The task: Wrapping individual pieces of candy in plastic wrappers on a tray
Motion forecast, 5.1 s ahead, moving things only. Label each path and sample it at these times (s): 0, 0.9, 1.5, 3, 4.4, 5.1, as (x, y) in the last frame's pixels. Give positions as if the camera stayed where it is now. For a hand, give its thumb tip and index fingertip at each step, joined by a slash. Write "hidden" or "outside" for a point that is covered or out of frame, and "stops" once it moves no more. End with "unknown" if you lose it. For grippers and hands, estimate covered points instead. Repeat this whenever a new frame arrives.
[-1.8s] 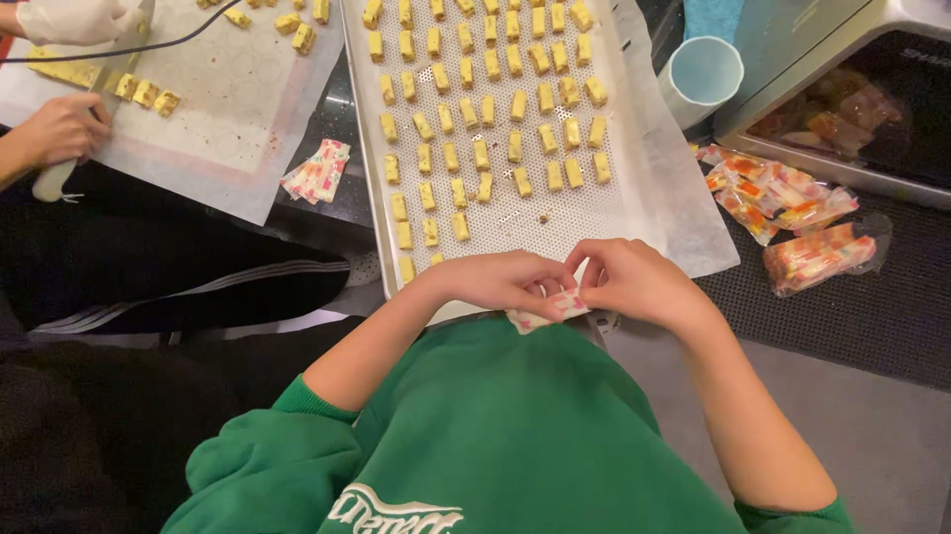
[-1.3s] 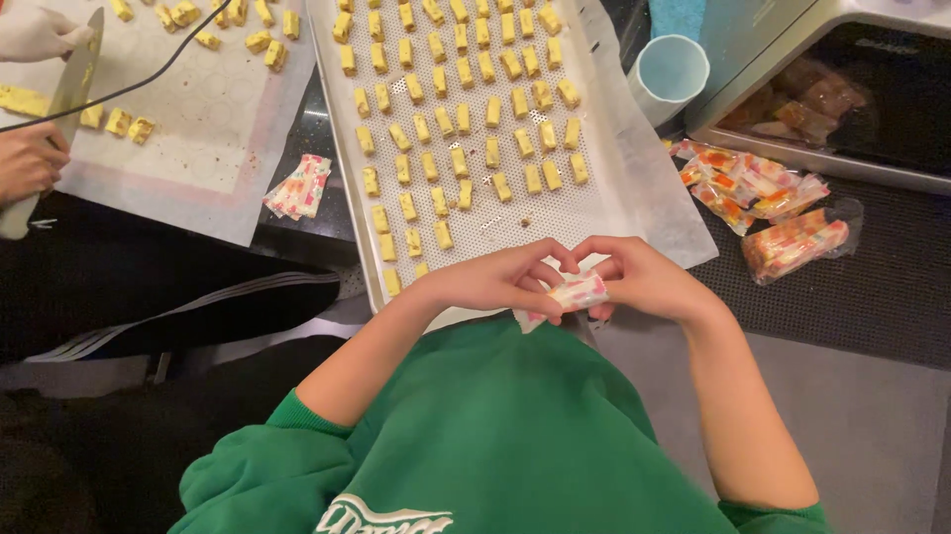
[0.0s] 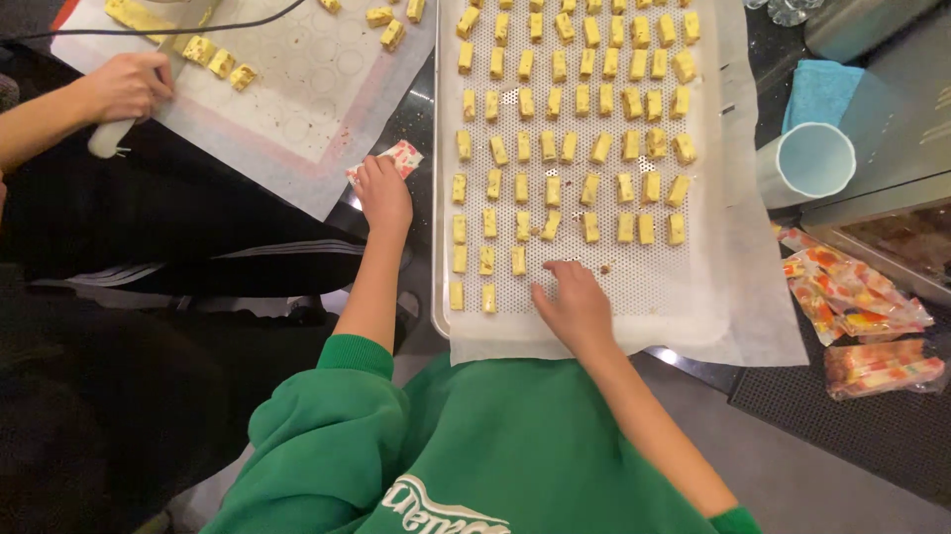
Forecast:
yellow candy piece: (519, 261) (607, 249) (664, 281) (616, 314) (622, 335) (747, 321)
floral plastic wrapper: (389, 163) (447, 170) (584, 279) (600, 308) (606, 334) (739, 320)
left hand: (390, 168)/(389, 167) (441, 179)/(448, 181) (567, 276)/(573, 273) (579, 291)/(581, 285) (605, 357)/(600, 338) (647, 396)/(630, 365)
right hand: (534, 289)/(545, 270) (603, 267)/(618, 244) (684, 299)/(685, 258) (640, 326)/(633, 316) (632, 334)/(627, 318) (624, 366)/(612, 340)

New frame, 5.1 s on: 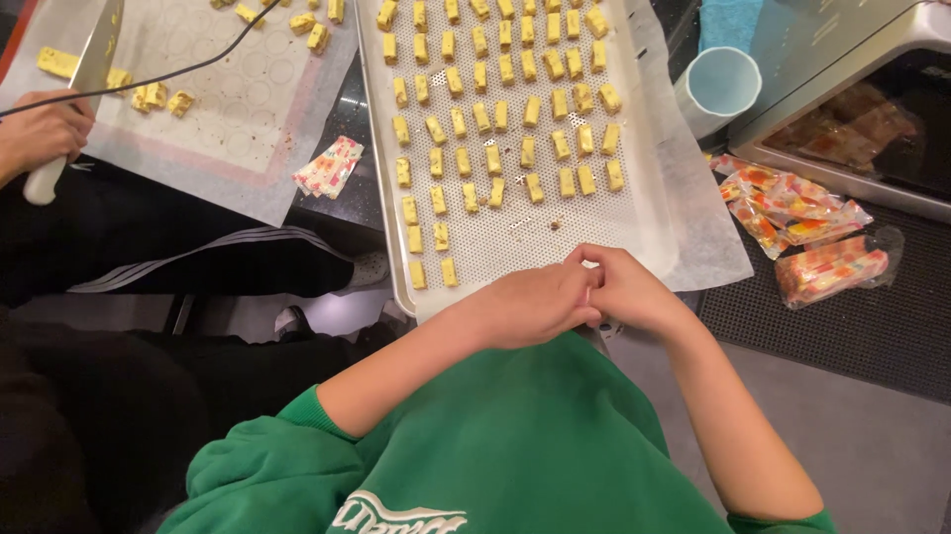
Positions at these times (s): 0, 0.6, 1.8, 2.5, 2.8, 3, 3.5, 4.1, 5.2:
yellow candy piece: (688, 238) (777, 219) hidden hidden hidden hidden hidden hidden hidden
yellow candy piece: (449, 271) (449, 271) (496, 247) (550, 241) (526, 219) (523, 210) (528, 225) (551, 203) (555, 223)
floral plastic wrapper: (682, 239) (777, 219) hidden hidden hidden hidden hidden hidden hidden
floral plastic wrapper: hidden hidden (332, 160) (336, 159) (379, 180) (450, 219) (500, 224) (513, 241) (507, 236)
left hand: (597, 318)/(580, 294) (355, 170)/(352, 148) (346, 171)/(339, 162) (323, 151)/(325, 152) (372, 182)/(381, 179) (442, 216)/(437, 212) (495, 231)/(490, 227) (504, 242)/(500, 239) (500, 238)/(502, 233)
right hand: (582, 303)/(567, 281) (801, 242)/(806, 226) (503, 260)/(513, 249) (558, 255)/(566, 243) (538, 233)/(544, 215) (539, 229)/(547, 202) (556, 229)/(549, 187) (580, 214)/(566, 179) (578, 229)/(577, 196)

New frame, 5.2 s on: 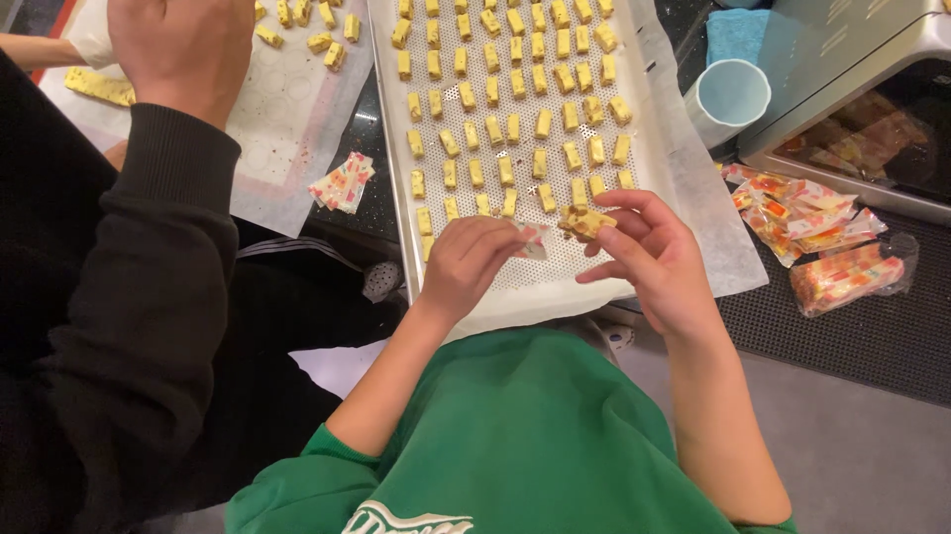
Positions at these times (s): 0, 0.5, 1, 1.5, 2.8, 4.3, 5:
yellow candy piece: (585, 224) (563, 235) (563, 242) (572, 241) hidden (602, 274) (617, 265)
floral plastic wrapper: (530, 240) (526, 238) (530, 243) (550, 247) (579, 275) (596, 273) (615, 265)
left hand: (523, 243)/(526, 238) (513, 237)/(517, 235) (521, 236)/(522, 232) (532, 242)/(537, 239) (577, 261)/(580, 260) (601, 273)/(608, 262) (594, 261)/(608, 233)
right hand: (602, 233)/(599, 201) (576, 249)/(580, 225) (580, 253)/(574, 239) (587, 254)/(583, 235) (573, 269)/(569, 228) (614, 277)/(596, 251) (636, 274)/(619, 242)

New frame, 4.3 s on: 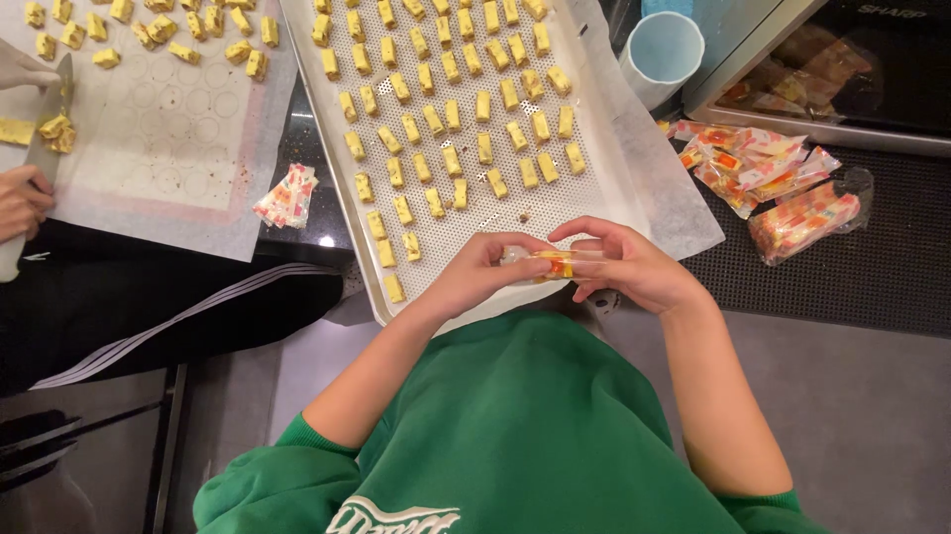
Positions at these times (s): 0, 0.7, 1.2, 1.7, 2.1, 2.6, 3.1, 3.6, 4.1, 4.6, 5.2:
yellow candy piece: (556, 264) (571, 251) hidden hidden hidden hidden hidden hidden hidden hidden hidden
yellow candy piece: (412, 246) (412, 246) (412, 246) (412, 246) (413, 239) (452, 261) (460, 243) (512, 178) (517, 177) (513, 209) (495, 221)
floral plastic wrapper: (550, 264) (570, 251) (782, 160) hidden hidden hidden hidden hidden hidden hidden hidden
floral plastic wrapper: hidden hidden hidden (307, 176) (295, 175) (333, 195) (385, 204) (426, 219) (447, 219) (462, 223) (464, 222)
left hand: (552, 266)/(559, 251) (545, 252)/(557, 220) (283, 193)/(284, 190) (309, 190)/(300, 187) (293, 188)/(285, 189) (326, 201)/(328, 194) (382, 212)/(383, 211) (418, 223)/(419, 220) (431, 222)/(437, 216) (444, 228)/(452, 225) (449, 221)/(454, 217)
right hand: (568, 265)/(550, 239) (593, 257)/(573, 225) (784, 176)/(806, 149) (418, 267)/(430, 235) (422, 254)/(431, 242) (473, 275)/(462, 256) (467, 254)/(477, 242) (526, 197)/(516, 190) (538, 191)/(514, 199) (533, 217)/(518, 211) (519, 233)/(514, 213)

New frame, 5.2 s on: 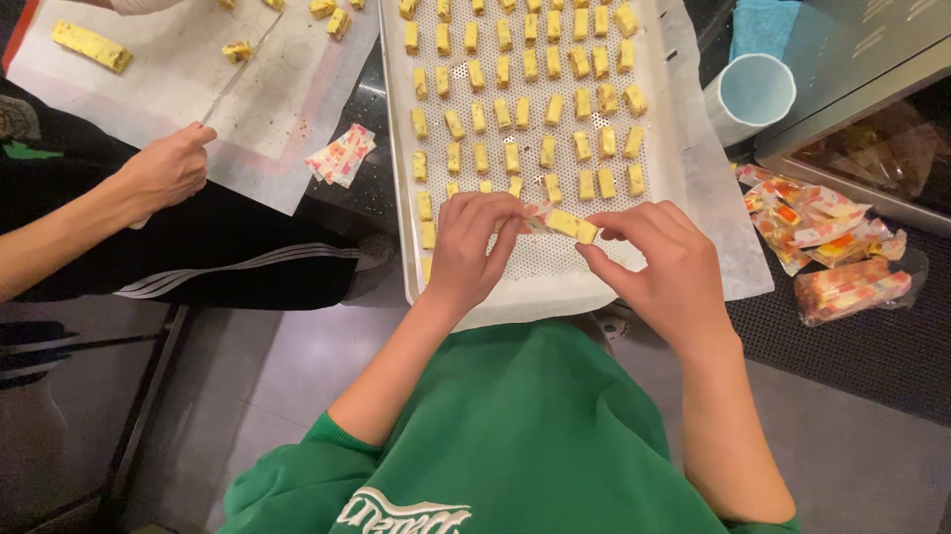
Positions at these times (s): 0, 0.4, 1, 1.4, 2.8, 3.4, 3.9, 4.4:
yellow candy piece: (571, 225) (577, 234) (579, 236) (572, 250) (571, 281) (627, 288) (630, 281) (645, 295)
floral plastic wrapper: (533, 220) (556, 231) (565, 237) (566, 248) (593, 271) (625, 286) (632, 280) (658, 298)
left hand: (519, 216)/(526, 213) (535, 229)/(542, 227) (542, 230)/(550, 228) (551, 234)/(559, 232) (571, 284)/(594, 253) (639, 301)/(642, 276) (658, 288)/(657, 272) (667, 300)/(666, 290)
right hand: (590, 242)/(591, 221) (597, 245)/(592, 229) (608, 243)/(595, 214) (586, 257)/(587, 226) (592, 276)/(586, 242) (653, 298)/(634, 267) (645, 286)/(631, 256) (666, 306)/(654, 277)

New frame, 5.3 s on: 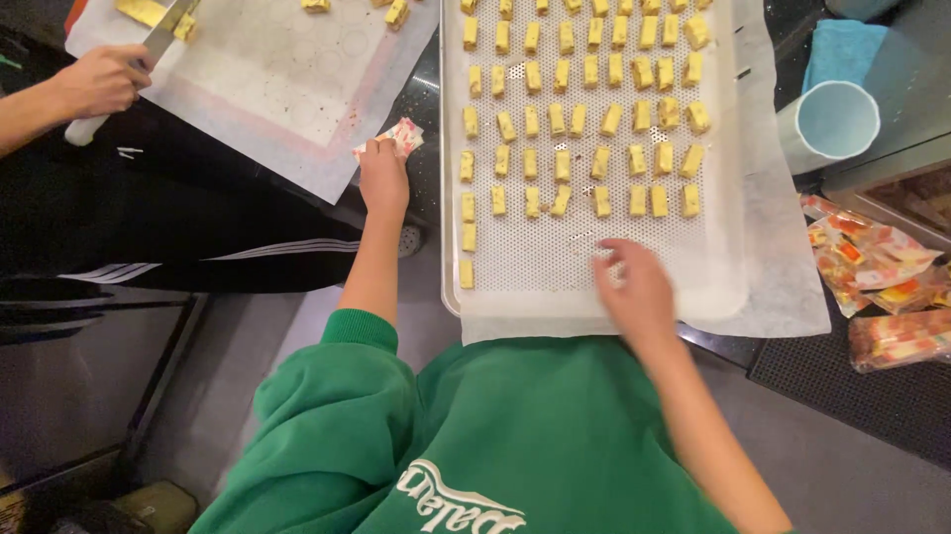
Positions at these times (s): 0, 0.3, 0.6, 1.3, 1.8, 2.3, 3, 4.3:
yellow candy piece: (467, 273) (467, 273) (466, 267) (581, 274) (644, 240) (652, 244) (658, 254) (650, 268)
floral plastic wrapper: (398, 138) (400, 136) (402, 133) (382, 137) (554, 217) (612, 253) (617, 252) (635, 267)
left hand: (403, 161)/(392, 148) (403, 156)/(392, 143) (407, 148)/(383, 138) (379, 145)/(379, 140) (552, 227)/(547, 220) (597, 248)/(602, 245) (608, 246)/(607, 243) (618, 260)/(620, 253)
right hand: (594, 261)/(601, 244) (466, 284)/(490, 263) (453, 280)/(477, 272) (587, 281)/(579, 271) (660, 250)/(652, 212) (678, 255)/(675, 232) (674, 265)/(674, 250) (670, 281)/(696, 227)

